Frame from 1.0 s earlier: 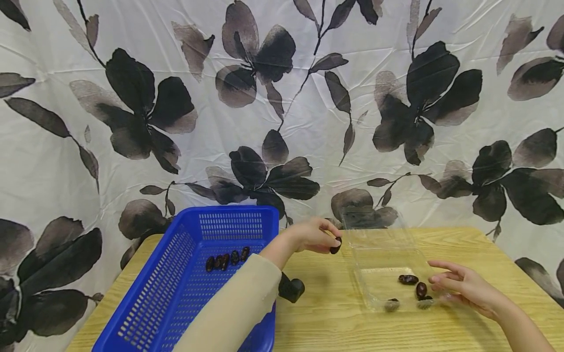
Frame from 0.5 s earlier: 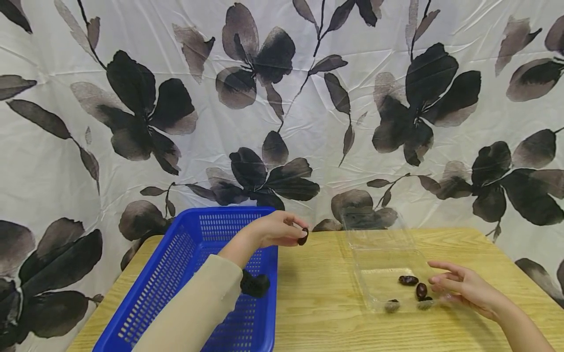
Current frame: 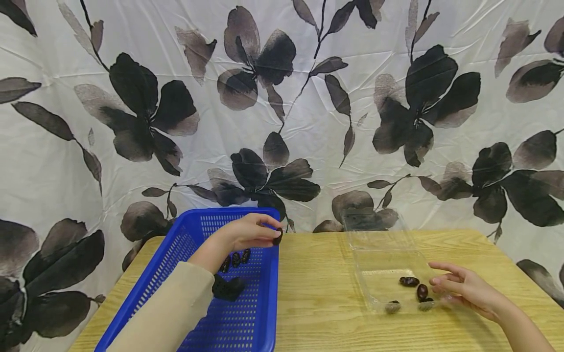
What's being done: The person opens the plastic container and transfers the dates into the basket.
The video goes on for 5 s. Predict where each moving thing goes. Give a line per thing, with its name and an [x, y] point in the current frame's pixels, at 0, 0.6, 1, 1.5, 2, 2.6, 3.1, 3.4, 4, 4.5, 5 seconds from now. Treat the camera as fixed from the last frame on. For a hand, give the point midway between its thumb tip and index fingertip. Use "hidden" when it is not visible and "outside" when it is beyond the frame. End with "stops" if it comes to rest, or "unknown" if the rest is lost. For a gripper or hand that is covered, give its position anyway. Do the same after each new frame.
dark brown date: [278, 237] [259, 244] [252, 248] [254, 260] [254, 270] stops
left hand: [273, 231] [254, 237] [247, 240] [250, 253] [250, 264] [250, 250] [266, 232] [277, 231] [310, 240] [347, 260] [378, 278]

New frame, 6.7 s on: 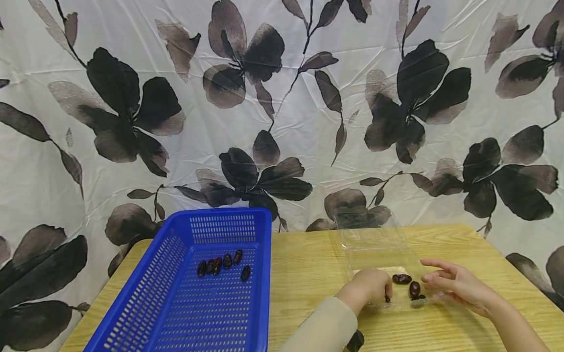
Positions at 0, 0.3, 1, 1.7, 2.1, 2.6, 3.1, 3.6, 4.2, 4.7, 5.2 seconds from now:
dark brown date: hidden [390, 296] [370, 254] [312, 233] [264, 238] [235, 254] [234, 267] [234, 278] stops

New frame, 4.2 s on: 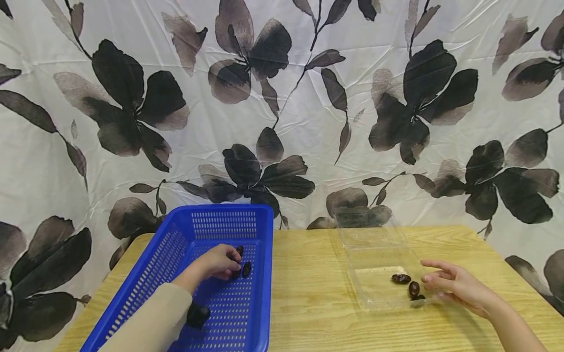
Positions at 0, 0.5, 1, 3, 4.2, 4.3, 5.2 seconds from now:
dark brown date: [418, 300] [418, 300] [418, 300] [416, 298] hidden hidden [354, 235]
left hand: [233, 264] [261, 229] [312, 226] [408, 296] unknown

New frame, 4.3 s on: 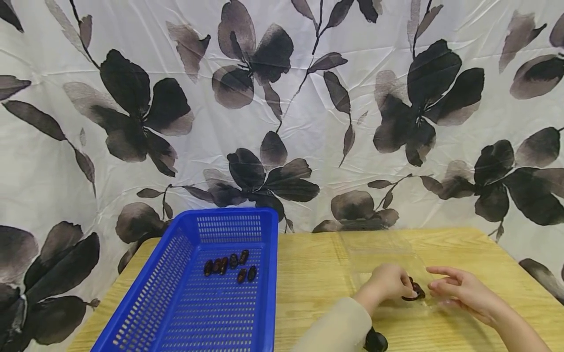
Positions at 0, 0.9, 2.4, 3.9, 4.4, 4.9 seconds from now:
dark brown date: hidden [359, 238] [244, 254] [233, 280] stops

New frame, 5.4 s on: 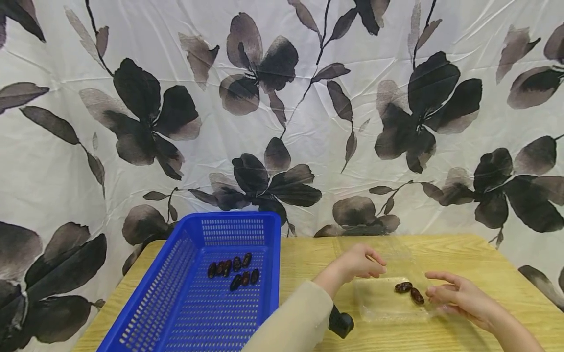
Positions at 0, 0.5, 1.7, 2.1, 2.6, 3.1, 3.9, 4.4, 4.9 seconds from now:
dark brown date: [404, 287] [404, 287] [404, 294] [393, 290] [386, 275] [370, 251] [280, 239] [235, 262] [227, 282]
left hand: [375, 266] [399, 276] [398, 293] [387, 291] [380, 277] [365, 253] [275, 240] [232, 264] [222, 283]

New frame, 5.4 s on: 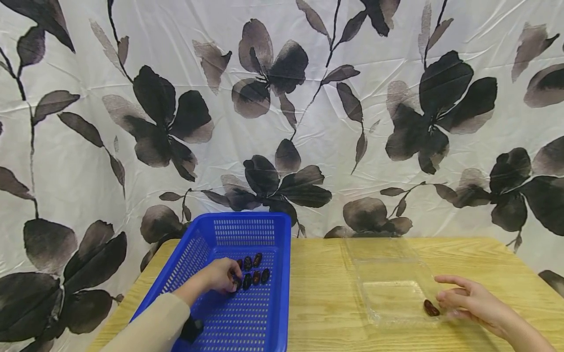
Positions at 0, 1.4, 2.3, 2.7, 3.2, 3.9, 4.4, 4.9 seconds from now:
dark brown date: [431, 308] [431, 308] [431, 308] [427, 306] [426, 310] [426, 314] [424, 310] [410, 288]
left hand: [230, 281] [357, 269] [417, 300] [419, 304] [420, 310] [416, 315] [419, 312] [404, 290]

